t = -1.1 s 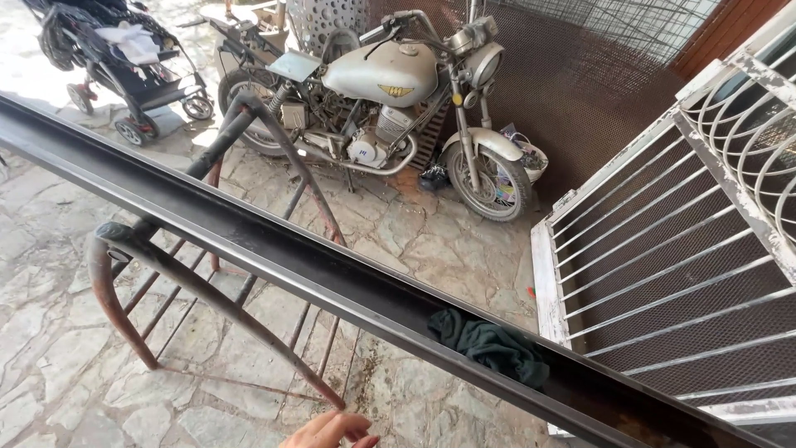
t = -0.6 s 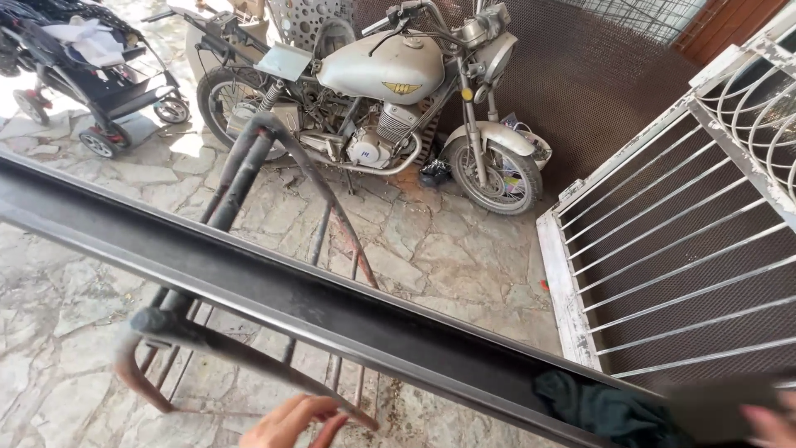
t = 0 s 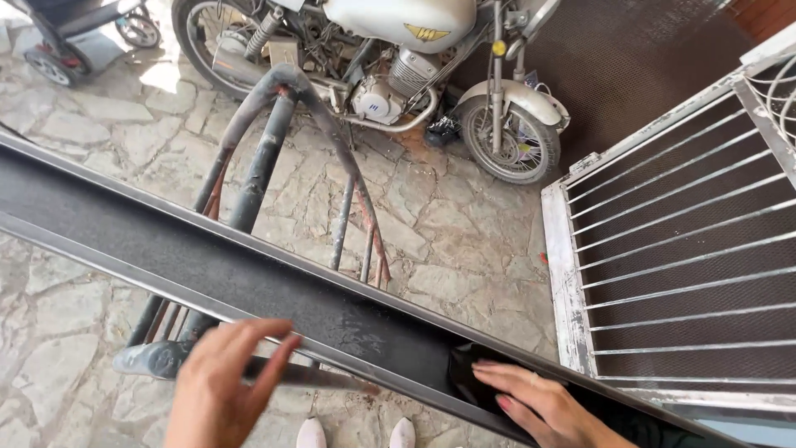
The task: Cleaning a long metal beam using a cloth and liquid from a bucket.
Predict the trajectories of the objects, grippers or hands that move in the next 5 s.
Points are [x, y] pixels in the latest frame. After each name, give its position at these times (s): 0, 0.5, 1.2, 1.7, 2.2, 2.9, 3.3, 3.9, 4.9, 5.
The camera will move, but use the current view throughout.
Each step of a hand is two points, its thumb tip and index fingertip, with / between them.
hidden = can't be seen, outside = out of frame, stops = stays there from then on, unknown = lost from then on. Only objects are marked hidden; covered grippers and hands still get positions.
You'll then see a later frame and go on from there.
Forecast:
dark sandpaper sheet: [473, 372] [413, 350] [314, 310] [391, 342] [403, 343] [403, 341] [383, 328] [365, 320] [406, 353] [406, 353]
left hand: [294, 346]/[289, 327] [269, 258]/[216, 219] [273, 262]/[201, 221] [277, 256]/[200, 217] [281, 259]/[209, 220] [279, 257]/[222, 217] [281, 257]/[226, 219] [283, 256]/[220, 215] [330, 324]/[342, 285] [363, 359]/[388, 329]
right hand: [500, 405]/[475, 376] [440, 390]/[403, 333] [327, 356]/[318, 299] [387, 368]/[367, 318] [407, 383]/[387, 325] [415, 387]/[391, 327] [398, 383]/[377, 322] [381, 389]/[365, 320] outside/[667, 426] outside

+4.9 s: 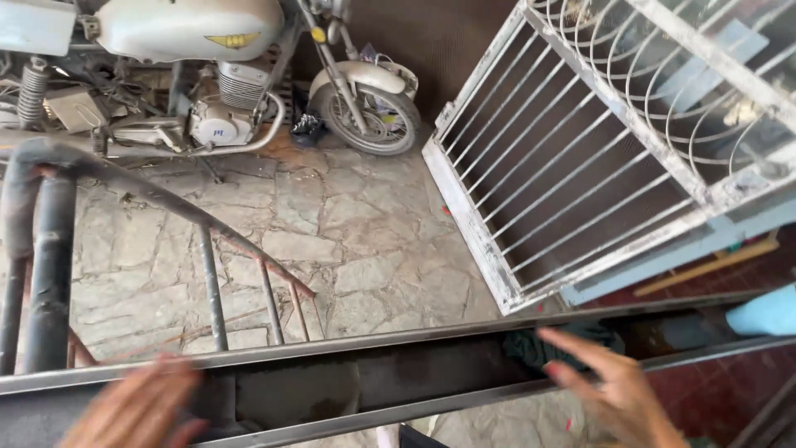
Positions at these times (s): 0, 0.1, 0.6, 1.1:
dark sandpaper sheet: [296, 392] [296, 392] [344, 405] [456, 386]
left hand: [199, 412]/[190, 368] [251, 428]/[265, 384] [322, 432]/[352, 392] [445, 409]/[469, 373]
right hand: [551, 371]/[538, 337] [583, 365]/[579, 338] [583, 356]/[582, 340] [571, 368]/[590, 345]

